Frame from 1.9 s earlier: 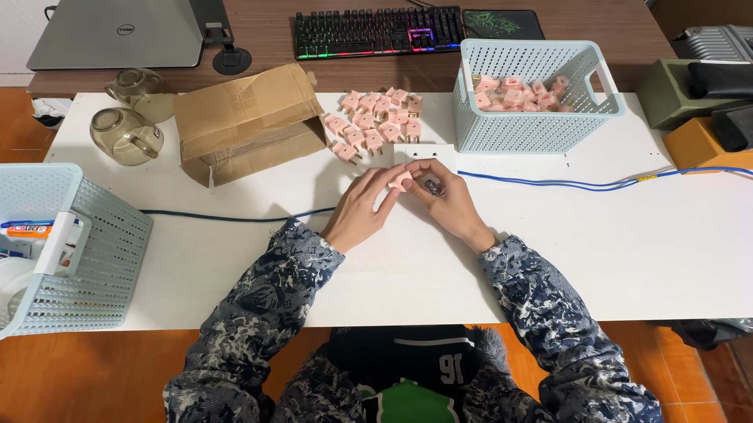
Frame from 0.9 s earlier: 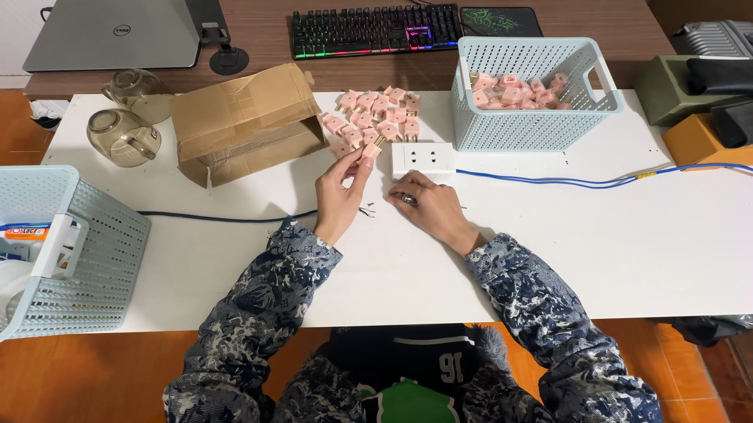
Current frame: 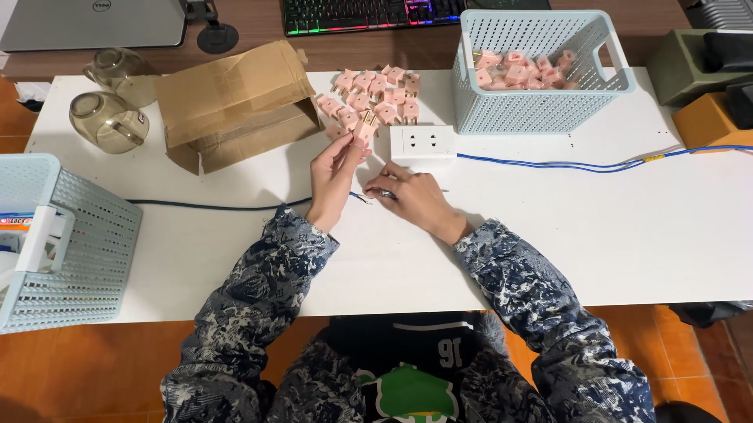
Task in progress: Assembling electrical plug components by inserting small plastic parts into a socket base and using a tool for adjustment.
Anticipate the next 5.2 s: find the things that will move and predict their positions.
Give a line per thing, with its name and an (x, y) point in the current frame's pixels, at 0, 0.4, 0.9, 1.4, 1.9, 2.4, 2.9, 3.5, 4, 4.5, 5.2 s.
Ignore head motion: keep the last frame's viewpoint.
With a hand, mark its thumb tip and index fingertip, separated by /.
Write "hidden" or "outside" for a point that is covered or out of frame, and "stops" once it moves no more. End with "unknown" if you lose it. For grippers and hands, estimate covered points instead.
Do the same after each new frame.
pink two-pin plug: (365, 130) (368, 133) (391, 153) (390, 158) (390, 156) (393, 156) (374, 139) stops
clear-handled tester screwdriver: (392, 194) (387, 196) (411, 177) (416, 175) (419, 173) (428, 163) (461, 142) (427, 154) (419, 152) stops
left hand: (362, 142)/(358, 132) (363, 143)/(362, 135) (387, 157)/(396, 155) (387, 159)/(395, 160) (384, 159)/(392, 156) (385, 161)/(393, 155) (365, 147)/(369, 141) stops
right hand: (373, 195)/(369, 187) (374, 195)/(373, 188) (396, 171)/(394, 164) (401, 167)/(399, 158) (401, 164)/(401, 157) (402, 157)/(413, 145) (441, 140)/(442, 136) (422, 156)/(423, 147) (421, 156)/(420, 146) (419, 159)/(418, 147) (417, 162)/(424, 150)

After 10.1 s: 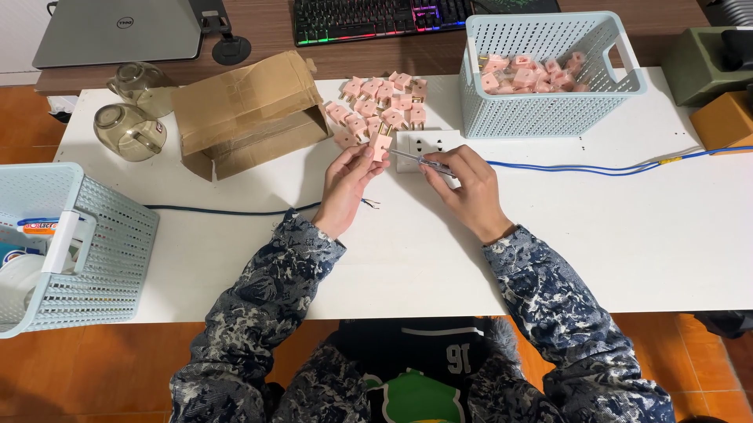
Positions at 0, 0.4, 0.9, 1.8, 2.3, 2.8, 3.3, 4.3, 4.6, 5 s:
left hand: (370, 151)/(375, 147) (372, 151)/(377, 147) (379, 159)/(377, 150) (383, 163)/(379, 151) (381, 163)/(376, 147) (381, 165)/(377, 151) (383, 165)/(378, 153) (381, 164)/(378, 152) (376, 161)/(374, 151) (373, 162)/(374, 152)
right hand: (423, 166)/(426, 156) (423, 166)/(424, 157) (426, 163)/(427, 156) (420, 172)/(425, 162) (419, 168)/(422, 159) (419, 169)/(424, 161) (423, 169)/(430, 159) (422, 171)/(427, 160) (417, 170)/(415, 166) (417, 173)/(413, 185)

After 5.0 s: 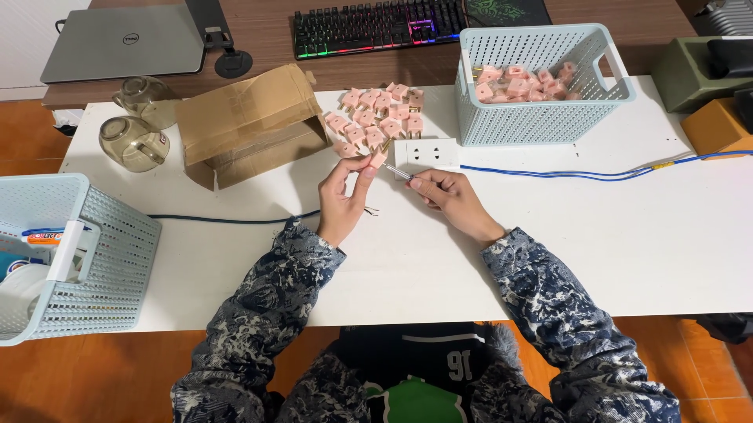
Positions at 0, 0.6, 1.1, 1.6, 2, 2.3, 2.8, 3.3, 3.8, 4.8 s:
pink two-pin plug: (378, 159) (380, 161) (371, 153) (371, 152) (372, 154) (374, 155) (376, 159) (402, 179) (361, 167) hidden
left hand: (370, 170)/(370, 160) (372, 170)/(372, 159) (366, 165)/(355, 145) (372, 167)/(358, 141) (373, 167)/(363, 141) (371, 167)/(364, 140) (370, 167)/(367, 139) (391, 185)/(402, 170) (314, 171)/(301, 151) (305, 204)/(275, 181)
right hand: (413, 180)/(410, 192) (410, 180)/(405, 196) (414, 175)/(405, 175) (411, 192)/(408, 182) (411, 193)/(409, 184) (421, 175)/(430, 140) (419, 178)/(429, 142) (405, 189)/(407, 165) (366, 176)/(362, 158) (276, 158)/(278, 150)

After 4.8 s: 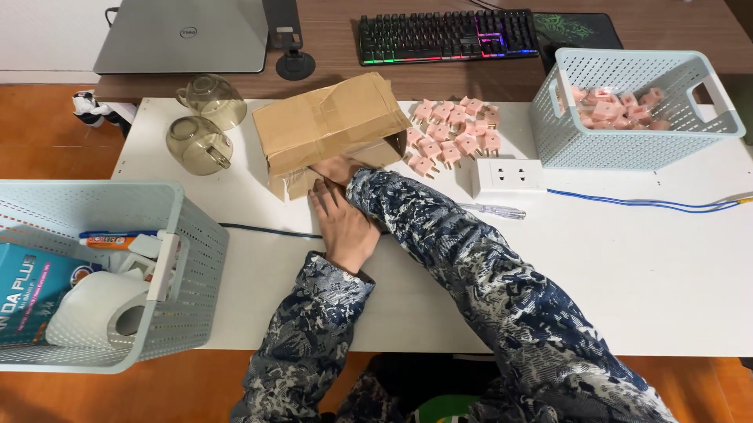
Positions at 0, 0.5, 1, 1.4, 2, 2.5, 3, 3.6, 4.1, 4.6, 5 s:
dark cable with stripped wire ends: (308, 235) (308, 235) (327, 232) (342, 221) stops
left hand: (372, 218)/(340, 192) (362, 207)/(338, 184) (443, 230)/(425, 223) (497, 205)/(479, 216) (497, 217)/(489, 222) (497, 221)/(487, 231) (497, 219)/(484, 230) (495, 211)/(484, 220) stops
right hand: (317, 162)/(317, 154) (330, 179)/(334, 160) (492, 214)/(485, 202) (510, 202)/(502, 188) (502, 213)/(498, 207) (503, 219)/(499, 216) (500, 219)/(499, 211) (511, 210)/(510, 202) (502, 217)/(505, 208) stops

